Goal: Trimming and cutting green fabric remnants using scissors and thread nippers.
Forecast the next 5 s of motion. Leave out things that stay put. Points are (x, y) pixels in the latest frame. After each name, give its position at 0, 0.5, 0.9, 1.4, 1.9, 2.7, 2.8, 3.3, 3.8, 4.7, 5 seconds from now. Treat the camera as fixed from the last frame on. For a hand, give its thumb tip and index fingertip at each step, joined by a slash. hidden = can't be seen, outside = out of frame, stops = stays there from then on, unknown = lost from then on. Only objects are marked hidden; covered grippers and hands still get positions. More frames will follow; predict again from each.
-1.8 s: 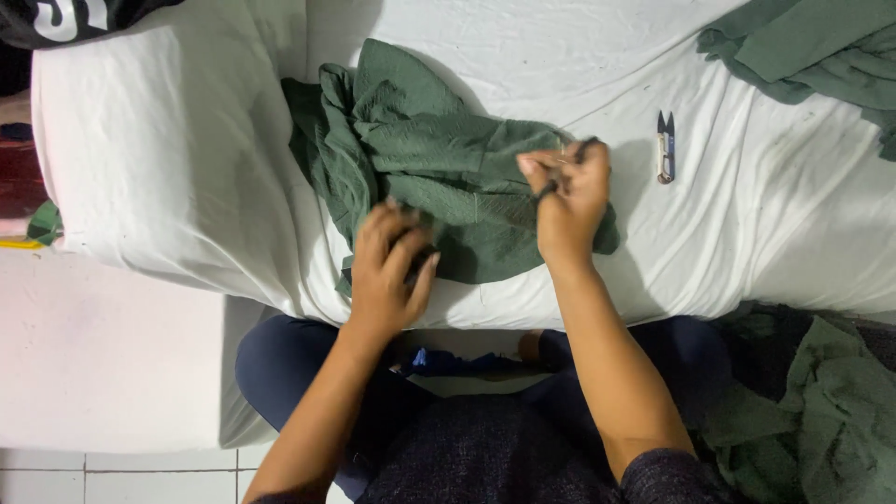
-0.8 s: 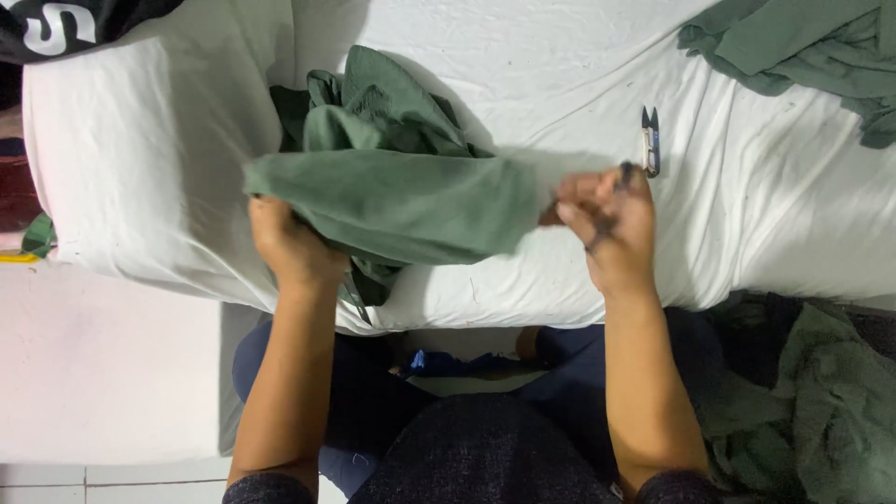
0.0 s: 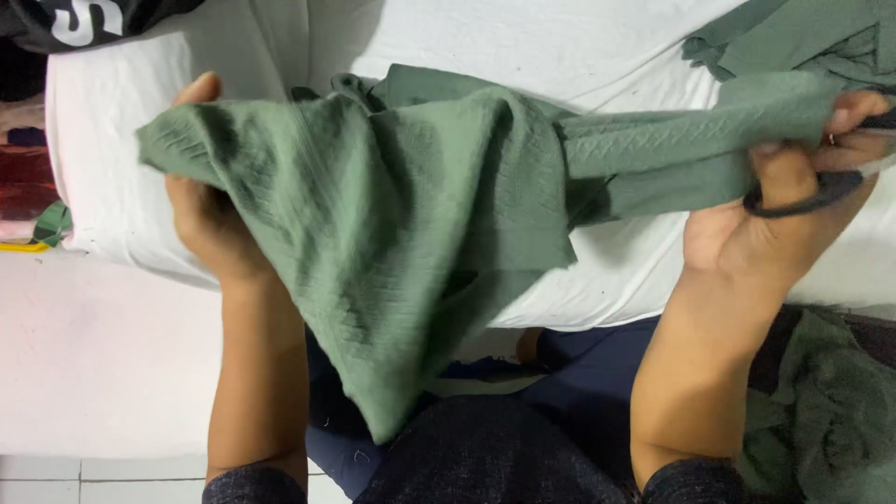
green textured garment: (420, 203) (461, 175) (457, 174) (460, 167) (454, 160) stops
black-handled scissors: (847, 165) (576, 197) (565, 188) (505, 163) (522, 206) (485, 254) (477, 256) stops
left hand: (194, 142)/(213, 83) (351, 191)/(326, 160) (403, 213)/(378, 158) (407, 205)/(396, 186) (447, 223)/(443, 208) (429, 224)/(436, 218) stops
right hand: (767, 139)/(829, 138) (549, 204)/(588, 191) (550, 191)/(578, 180) (484, 169)/(510, 152) (484, 214)/(513, 197) (463, 283)/(488, 231) (458, 277)/(492, 254) (455, 276)/(489, 268) (462, 270)/(492, 269) (464, 263)/(503, 259) (487, 259)/(502, 258)

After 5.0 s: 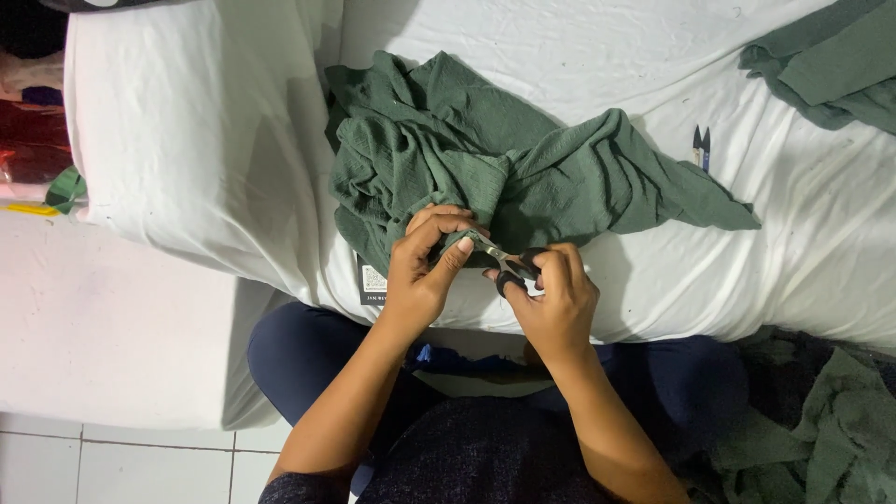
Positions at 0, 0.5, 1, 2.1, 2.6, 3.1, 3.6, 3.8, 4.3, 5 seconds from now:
green textured garment: (493, 162) (494, 164) (494, 167) (487, 192) (495, 191) (491, 182) (476, 180) (485, 178) (505, 171) (601, 6)
black-handled scissors: (504, 260) (552, 262) (560, 263) (646, 255) (660, 275) (613, 239) (666, 235) (657, 228) (619, 233) outside
left hand: (469, 234)/(475, 231) (494, 252)/(490, 241) (442, 265)/(448, 269) (463, 267)/(470, 264) (496, 298)/(509, 292) (428, 251)/(437, 242) (281, 206)/(261, 201) (332, 195)/(286, 175) (479, 202)/(463, 152) outside
right hand: (518, 269)/(535, 271) (508, 274)/(538, 262) (510, 267)/(544, 251) (600, 257)/(634, 255) (593, 280)/(629, 262) (572, 239)/(608, 241) (634, 226)/(674, 235) (623, 222)/(672, 221) (594, 234)/(624, 224) outside

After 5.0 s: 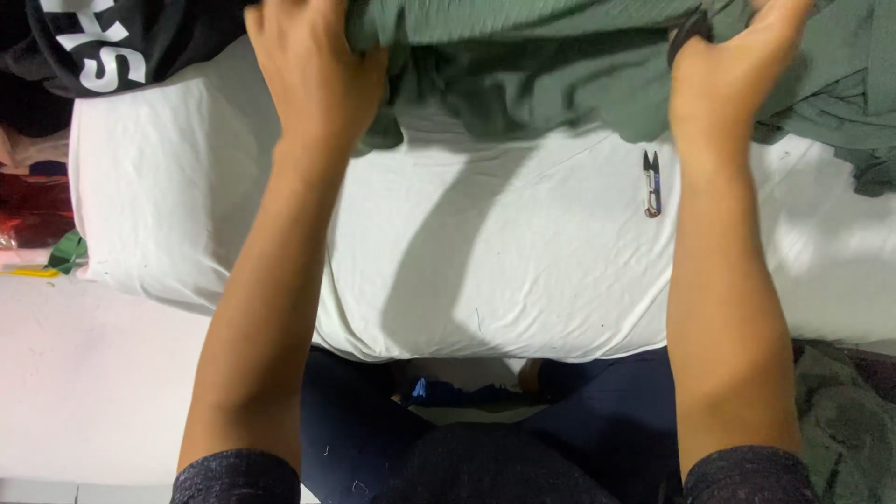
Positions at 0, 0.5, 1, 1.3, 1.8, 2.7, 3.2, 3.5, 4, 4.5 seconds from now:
green textured garment: (518, 63) (461, 149) (459, 161) (461, 160) (459, 171) (467, 173) (466, 170) (460, 166) (453, 160) (436, 169)
black-handled scissors: (693, 31) (553, 263) (553, 289) (511, 319) (633, 288) (561, 322) (602, 302) (606, 304) (598, 288) (474, 341)
left hand: (356, 59)/(356, 17) (347, 240)/(352, 235) (318, 245)/(318, 235) (430, 285)/(438, 259) (430, 274)/(433, 252) (403, 272)/(399, 247) (444, 292)/(441, 258) (413, 281)/(403, 244) (413, 276)/(420, 269) (384, 238)/(393, 232)
right hand: (680, 36)/outside (557, 275)/(573, 252) (565, 289)/(571, 281) (517, 307)/(520, 299) (598, 275)/(636, 264) (539, 317)/(559, 316) (568, 291)/(593, 290) (567, 305)/(612, 272) (564, 297)/(583, 286) (479, 330)/(478, 318)

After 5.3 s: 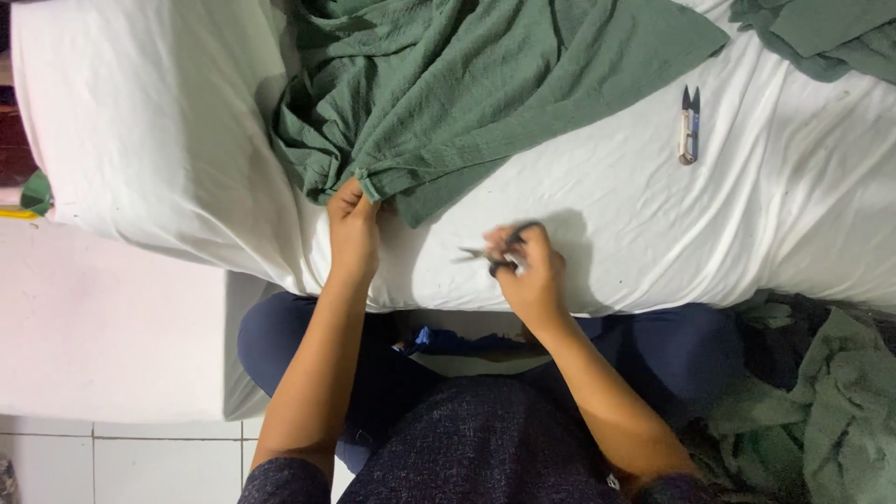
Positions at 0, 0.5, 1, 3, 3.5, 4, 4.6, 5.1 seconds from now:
green textured garment: (455, 84) (459, 76) (461, 75) (545, 188) outside (456, 66) (454, 55) (462, 85)
black-handled scissors: (497, 253) (447, 212) (482, 307) hidden hidden (506, 212) (614, 178) (556, 210)
left hand: (383, 176)/(400, 174) (365, 161)/(370, 200) (382, 168)/(380, 153) (442, 174)/(431, 159) outside (411, 190)/(400, 121) (436, 146)/(447, 132) (357, 184)/(364, 136)
right hand: (493, 252)/(497, 241) (453, 215)/(453, 204) (480, 309)/(482, 295) unknown

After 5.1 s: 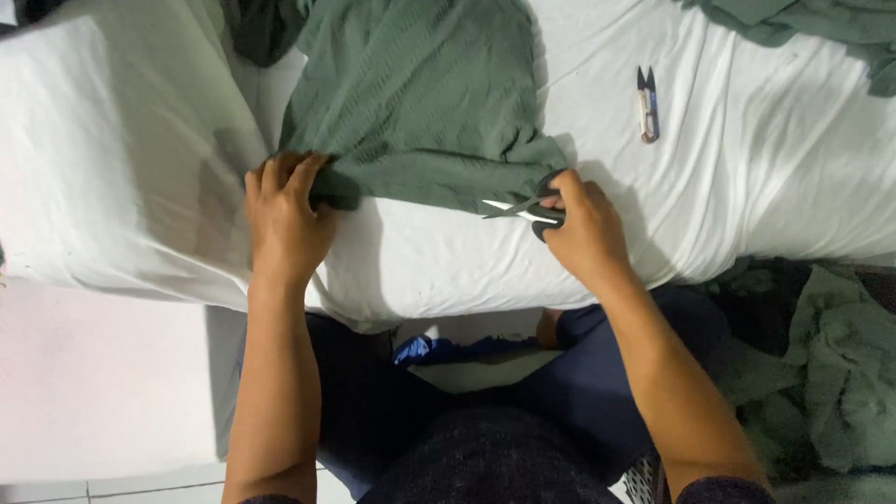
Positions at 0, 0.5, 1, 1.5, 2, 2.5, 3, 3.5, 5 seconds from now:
green textured garment: (413, 98) (416, 108) (418, 115) (426, 120) (412, 118) (428, 127) (424, 157) (433, 167) (432, 133)
black-handled scissors: (525, 210) (604, 163) (628, 174) (571, 150) (461, 154) (510, 264) (541, 240) (521, 297) (541, 134)
left hand: (322, 208)/(322, 159) (426, 182)/(431, 178) (450, 215)/(443, 216) (468, 221)/(458, 224) (418, 188)/(420, 180) (381, 161)/(377, 140) (351, 152)/(349, 139) (350, 151)/(347, 139) (322, 155)/(314, 137)
right hand: (548, 225)/(549, 199) (576, 169)/(607, 151) (582, 188)/(612, 164) (558, 157)/(587, 133) (468, 157)/(484, 136) (528, 274)/(479, 242) (558, 256)/(547, 231) (508, 284)/(514, 271) (532, 159)/(554, 125)

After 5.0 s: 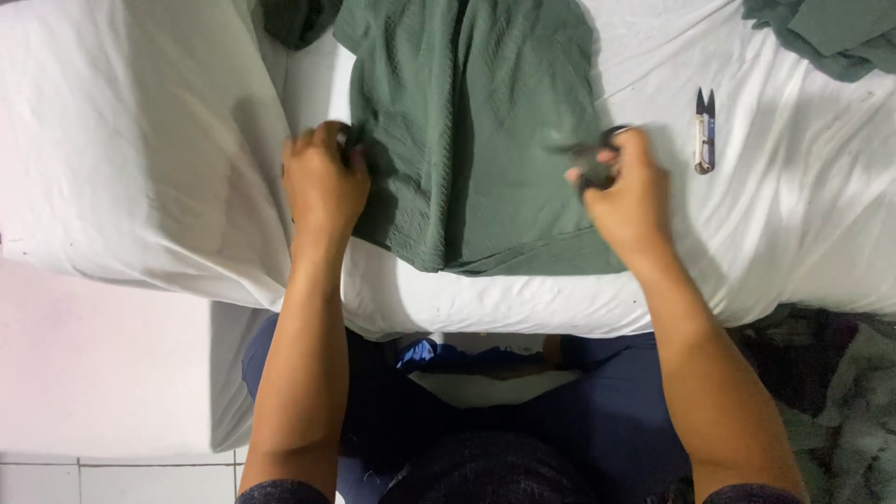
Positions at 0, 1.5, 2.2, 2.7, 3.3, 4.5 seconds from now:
green textured garment: (469, 140) (486, 156) (492, 166) (482, 156) (479, 161) (483, 134)
black-handled scissors: (588, 154) (679, 169) (622, 169) (672, 164) (664, 157) (654, 131)
left hand: (351, 153)/(344, 133) (301, 170)/(308, 138) (449, 185)/(451, 182) (492, 346)/(476, 341) (267, 199)/(280, 199) (388, 154)/(347, 115)
right hand: (574, 179)/(603, 146) (642, 181)/(674, 133) (592, 178)/(624, 150) (631, 163)/(673, 141) (627, 158)/(664, 145) (639, 153)/(673, 135)

